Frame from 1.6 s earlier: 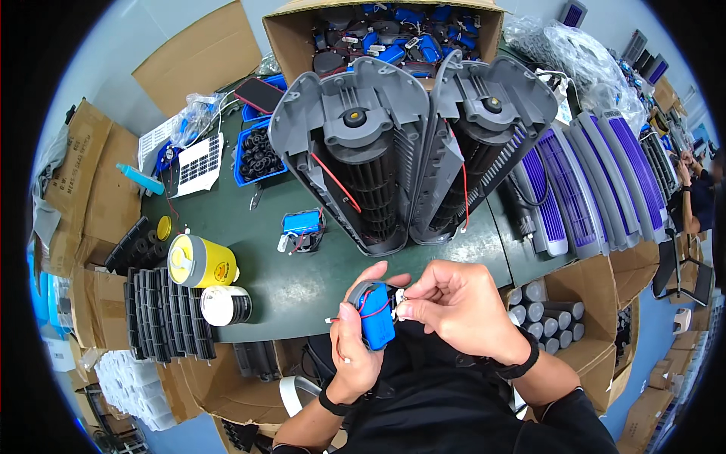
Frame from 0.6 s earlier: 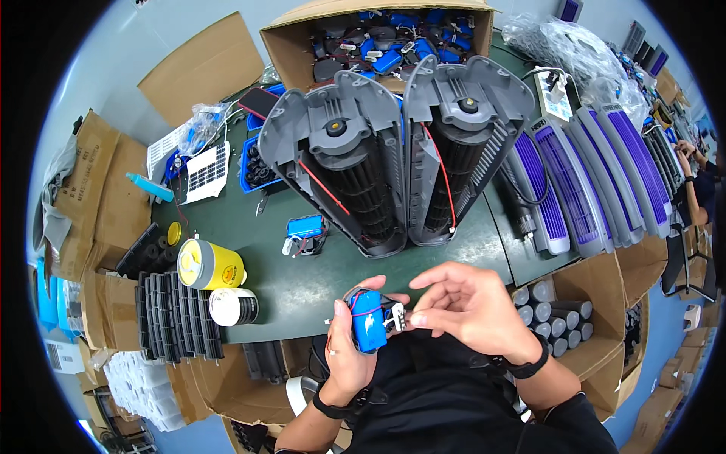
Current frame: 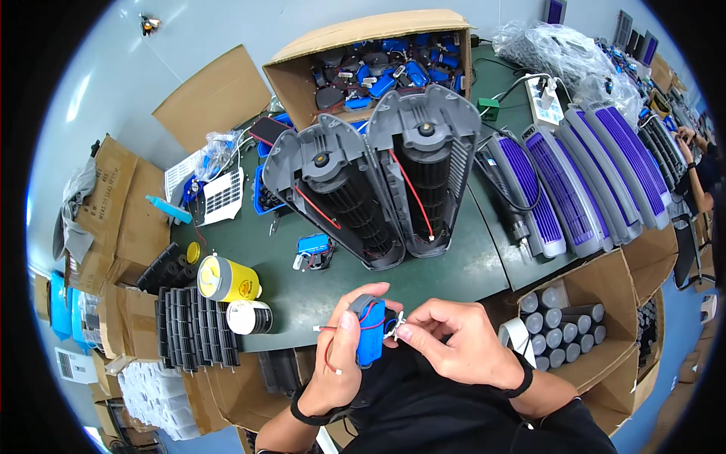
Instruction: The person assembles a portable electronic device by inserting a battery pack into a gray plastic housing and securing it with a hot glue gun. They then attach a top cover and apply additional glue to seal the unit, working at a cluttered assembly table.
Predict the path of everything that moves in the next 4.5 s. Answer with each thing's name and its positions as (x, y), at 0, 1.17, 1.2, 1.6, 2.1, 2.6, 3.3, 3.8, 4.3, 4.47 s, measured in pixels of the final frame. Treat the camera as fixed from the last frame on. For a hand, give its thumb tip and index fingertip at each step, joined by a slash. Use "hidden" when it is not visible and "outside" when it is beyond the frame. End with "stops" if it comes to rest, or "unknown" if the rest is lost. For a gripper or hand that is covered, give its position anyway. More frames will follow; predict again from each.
gray end cap with blue battery pack: (370, 329) (382, 343) (382, 343) (372, 337) (329, 336) (433, 152) (484, 155) (469, 160) (477, 170) (469, 164)
gray tower fan housing: (425, 173) (425, 173) (425, 173) (425, 173) (424, 175) (461, 210) (444, 224) (476, 225) stops
left hand: (344, 305)/(382, 288) (364, 324)/(397, 297) (363, 324)/(396, 298) (343, 309)/(391, 296) (291, 311)/(346, 286) (473, 138)/(425, 99) (513, 189)/(487, 100) (494, 186)/(468, 106) (491, 203)/(485, 117) (485, 198)/(479, 116)
right hand: (400, 334)/(408, 331) (406, 340)/(417, 346) (405, 339)/(418, 346) (410, 342)/(423, 344) (393, 242)/(472, 160) (421, 260)/(499, 183) (408, 269)/(478, 187) (408, 265)/(480, 186) (408, 267)/(474, 186) (410, 267)/(473, 185)

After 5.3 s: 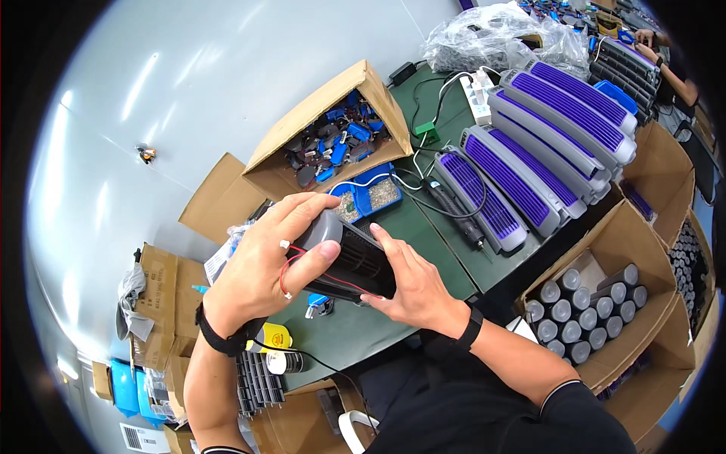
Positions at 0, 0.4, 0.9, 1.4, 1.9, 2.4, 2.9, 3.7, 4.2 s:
gray end cap with blue battery pack: (322, 233) (314, 239) (298, 224) (297, 223) (315, 220) (321, 214) (312, 197) (295, 193) (295, 193)
gray end cap with blue battery pack: (319, 304) (319, 304) (319, 304) (319, 304) hidden hidden hidden (313, 304) (342, 328)
gray tower fan housing: (358, 263) (364, 256) (355, 263) (346, 257) (328, 260) (328, 264) (340, 244) (317, 240) (317, 240)
left hand: (337, 252)/(332, 197) (351, 300)/(337, 190) (359, 279)/(344, 197) (330, 176)/(327, 198) (340, 180)/(329, 196) (346, 184)/(344, 185) (326, 288)/(256, 242) (321, 309)/(294, 274) (351, 331)/(333, 318)
right hand: (370, 298)/(377, 223) (382, 305)/(374, 206) (392, 292)/(356, 221) (416, 272)/(388, 261) (365, 286)/(389, 211) (362, 274)/(388, 198) (382, 269)/(398, 209) (409, 259)/(414, 234) (361, 349)/(363, 325)

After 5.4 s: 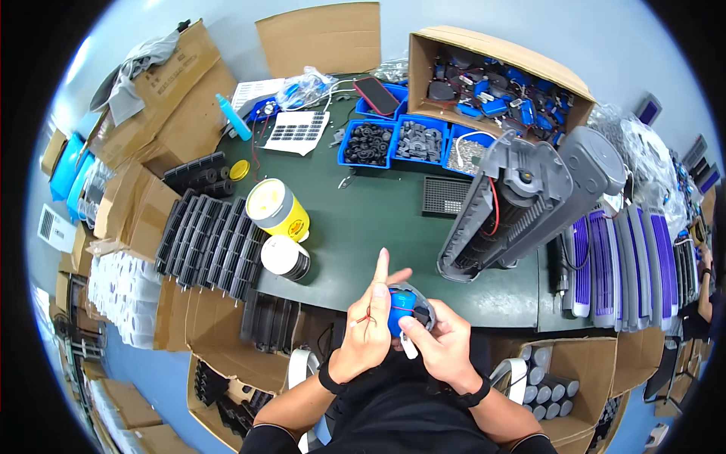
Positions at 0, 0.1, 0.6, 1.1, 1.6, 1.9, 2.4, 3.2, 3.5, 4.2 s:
gray end cap with blue battery pack: (405, 312) (403, 314) (392, 305) (401, 317) (395, 308) (400, 313) (407, 315) (404, 301) (405, 308) (409, 315)
left hand: (377, 285)/(383, 251) (374, 284)/(392, 258) (361, 262)/(420, 282) (375, 278)/(419, 291) (370, 269)/(419, 286) (375, 283)/(418, 281) (381, 293)/(423, 277) (372, 271)/(422, 269) (371, 277)/(419, 271) (376, 292)/(418, 275)
right hand: (402, 322)/(401, 306) (408, 323)/(400, 307) (452, 318)/(432, 309) (406, 341)/(423, 300) (417, 329)/(434, 307) (429, 323)/(430, 304) (425, 317)/(429, 315) (430, 301)/(428, 298) (430, 297)/(431, 291) (433, 304)/(433, 305)

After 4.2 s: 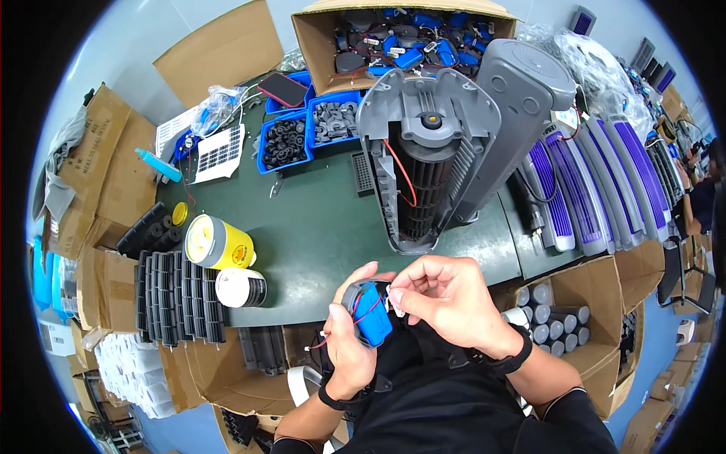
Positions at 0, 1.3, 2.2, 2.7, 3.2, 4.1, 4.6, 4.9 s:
gray end cap with blue battery pack: (370, 313) (369, 311) (343, 296) (239, 233) (421, 94) (426, 115) (424, 122) (435, 133)
gray tower fan housing: (423, 162) (423, 162) (423, 162) (424, 152) (392, 198) (417, 211) stops
left hand: (325, 301)/(370, 264) (324, 288)/(377, 266) (316, 269)/(364, 265) (164, 180)/(273, 155) (450, 61)/(437, 61) (439, 113)/(427, 76) (444, 124)/(429, 87) (455, 142)/(431, 88)
right hand: (393, 293)/(393, 293) (392, 304)/(398, 293) (413, 251)/(454, 201) (387, 222)/(469, 161) (370, 257)/(449, 184) (371, 258)/(443, 185) (370, 258)/(437, 185) (367, 258)/(433, 185)

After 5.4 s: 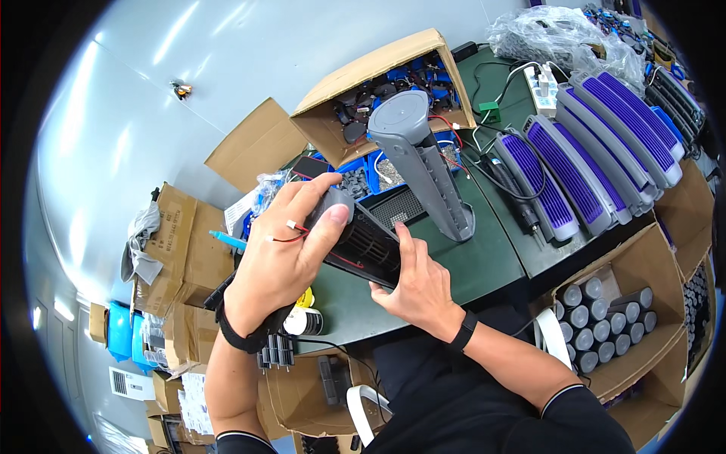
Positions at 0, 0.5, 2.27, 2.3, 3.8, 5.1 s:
gray end cap with blue battery pack: (400, 115) (400, 115) (394, 110) (389, 110) (445, 369) (435, 359)
gray end cap with blue battery pack: (331, 208) (321, 220) hidden hidden (388, 379) (395, 374)
gray tower fan housing: (424, 174) (424, 174) (433, 162) (433, 166) (439, 296) (441, 287)
gray tower fan housing: (363, 245) (369, 252) (382, 321) (384, 321) (384, 312) (384, 304)
black corded electric screwdriver: (516, 201) (516, 201) (516, 201) (516, 201) (516, 201) (439, 119)
left hand: (333, 211)/(336, 180) (342, 207)/(320, 185) (371, 272)/(346, 259) (373, 274)/(347, 261) (381, 255)/(359, 249) (392, 251)/(368, 239)
right hand: (379, 284)/(403, 220) (385, 292)/(409, 226) (437, 221)/(446, 191) (438, 225)/(443, 194) (500, 316)/(476, 352) (407, 100)/(410, 87)

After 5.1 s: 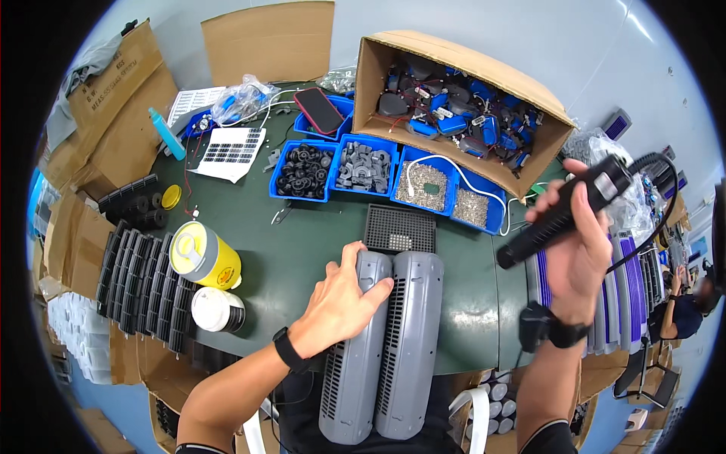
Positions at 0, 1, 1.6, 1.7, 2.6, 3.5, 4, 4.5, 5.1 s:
gray tower fan housing: (355, 346) (364, 332) (362, 339) (360, 340) (358, 344) (360, 344) (361, 337) (363, 336) (359, 343)
black corded electric screwdriver: (565, 212) (458, 172) (491, 172) (493, 178) (473, 197) (482, 184) (458, 168) (455, 175) (458, 164)
right hand: (578, 183)/(567, 158) (421, 174)/(427, 175) (486, 174)/(465, 162) (485, 183)/(462, 168) (427, 218)/(438, 201) (398, 234)/(408, 200) (442, 169)/(444, 166) (423, 177)/(433, 181) (470, 173)/(448, 163)

